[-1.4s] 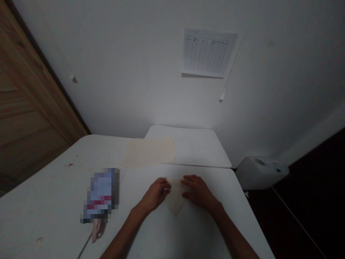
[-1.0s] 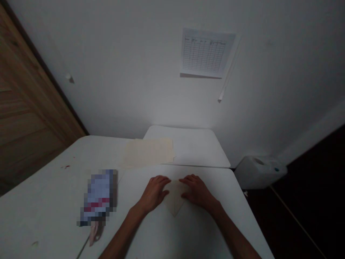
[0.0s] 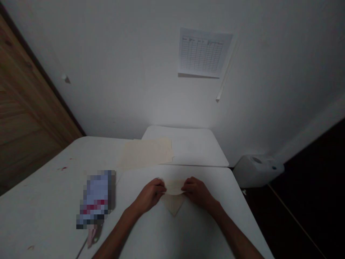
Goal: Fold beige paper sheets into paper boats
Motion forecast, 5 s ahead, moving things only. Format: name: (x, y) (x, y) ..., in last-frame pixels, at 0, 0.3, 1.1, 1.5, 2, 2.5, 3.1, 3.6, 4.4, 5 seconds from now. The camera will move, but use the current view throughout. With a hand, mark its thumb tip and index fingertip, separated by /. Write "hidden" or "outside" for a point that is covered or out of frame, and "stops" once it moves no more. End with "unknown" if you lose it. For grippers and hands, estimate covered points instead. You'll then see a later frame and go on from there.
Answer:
left hand: (165, 192)/(168, 194) (165, 193)/(168, 194) (164, 199)/(170, 196) (159, 205)/(176, 197) (160, 203)/(174, 196) (160, 202)/(174, 196) (158, 204)/(174, 196) (158, 204)/(171, 196) (155, 199)/(158, 189) (155, 192)/(159, 192)
right hand: (185, 192)/(182, 191) (186, 193)/(182, 194) (180, 197)/(176, 198) (179, 198)/(173, 196) (180, 198)/(176, 193) (194, 196)/(191, 189) (177, 197)/(173, 195) stops

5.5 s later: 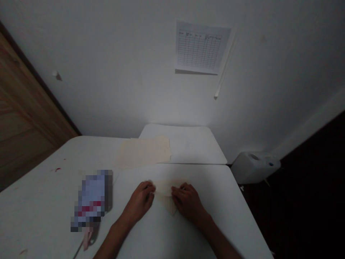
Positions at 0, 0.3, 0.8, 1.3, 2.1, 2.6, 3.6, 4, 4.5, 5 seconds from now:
folded beige paper sheet: (168, 194) (168, 194) (168, 194) (170, 194) (171, 195) (171, 194) (171, 194) (171, 196) (172, 179) (173, 191)
left hand: (152, 193)/(156, 192) (150, 193)/(155, 192) (149, 198)/(154, 193) (169, 210)/(172, 193) (164, 216)/(163, 194) (162, 215)/(159, 193) (159, 192)/(161, 180) (160, 193)/(159, 191) (160, 180)/(163, 180) (156, 205)/(165, 197)
right hand: (174, 197)/(171, 195) (174, 196)/(171, 193) (174, 198)/(170, 193) (176, 199)/(171, 195) (186, 198)/(180, 193) (191, 196)/(186, 190) (180, 192)/(177, 178) (180, 191)/(181, 187) (185, 178)/(183, 178) (189, 199)/(183, 195)

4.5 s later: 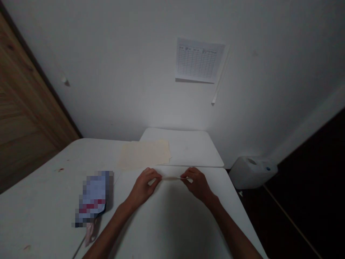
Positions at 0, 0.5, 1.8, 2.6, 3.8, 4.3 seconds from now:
folded beige paper sheet: (171, 179) (172, 192) (171, 194) (174, 194) (174, 193) (171, 193)
left hand: (160, 180)/(162, 180) (155, 205)/(163, 197) (166, 212)/(166, 193) (164, 212)/(167, 202) (164, 196)/(164, 197) (163, 196)/(164, 197)
right hand: (184, 179)/(181, 179) (187, 200)/(181, 197) (183, 202)/(178, 196) (188, 201)/(184, 197) (188, 191)/(186, 185) (177, 209)/(172, 201)

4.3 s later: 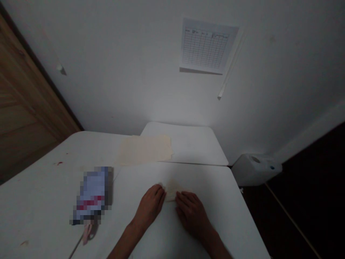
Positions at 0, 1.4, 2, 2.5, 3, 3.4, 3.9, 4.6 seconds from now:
left hand: (164, 194)/(165, 195) (165, 207)/(173, 202) (166, 207)/(173, 202) (167, 207)/(173, 202) (169, 204)/(173, 203) (171, 197)/(173, 192) (171, 197)/(173, 192) (167, 200)/(172, 193)
right hand: (178, 208)/(173, 199) (180, 207)/(174, 201) (181, 215)/(175, 209) (191, 210)/(186, 202) (191, 198)/(187, 189) (187, 197)/(184, 190) (188, 193)/(185, 188) (180, 205)/(176, 203)

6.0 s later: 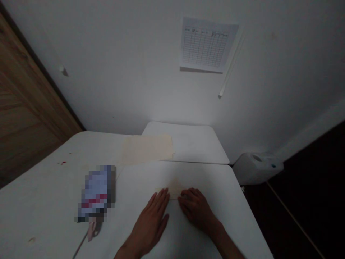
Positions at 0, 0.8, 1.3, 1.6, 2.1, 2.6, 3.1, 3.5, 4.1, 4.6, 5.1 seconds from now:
left hand: (165, 215)/(171, 197) (158, 214)/(162, 197) (160, 198)/(161, 196) (161, 198)/(163, 193) (161, 198)/(165, 189) (156, 200)/(163, 198) (162, 213)/(169, 207) (164, 214)/(170, 209) (161, 212)/(166, 212) (164, 211)/(167, 212) (165, 210)/(167, 212)
right hand: (182, 204)/(178, 201) (194, 210)/(189, 196) (186, 197)/(185, 196) (185, 196)/(183, 189) (187, 195)/(184, 191) (191, 195)/(184, 195) (184, 197)/(181, 193) (181, 195)/(178, 193) (176, 199)/(173, 197) (176, 207)/(170, 206) (175, 210)/(172, 208)

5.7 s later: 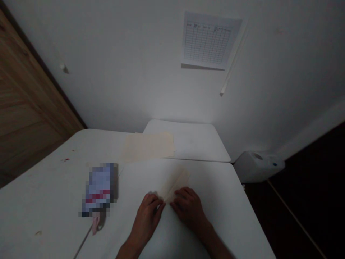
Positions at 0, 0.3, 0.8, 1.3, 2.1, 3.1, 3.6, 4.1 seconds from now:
left hand: (165, 203)/(166, 205) (164, 201)/(164, 206) (163, 200)/(163, 206) (160, 211)/(166, 206) (156, 217)/(161, 204) (158, 215)/(164, 204) (158, 214)/(163, 204) (156, 201)/(162, 193)
right hand: (173, 203)/(174, 204) (173, 201)/(174, 203) (172, 202)/(171, 202) (173, 207)/(167, 205) (173, 206)/(168, 204) (176, 209)/(169, 205) (182, 210)/(176, 206) (188, 195)/(181, 191)

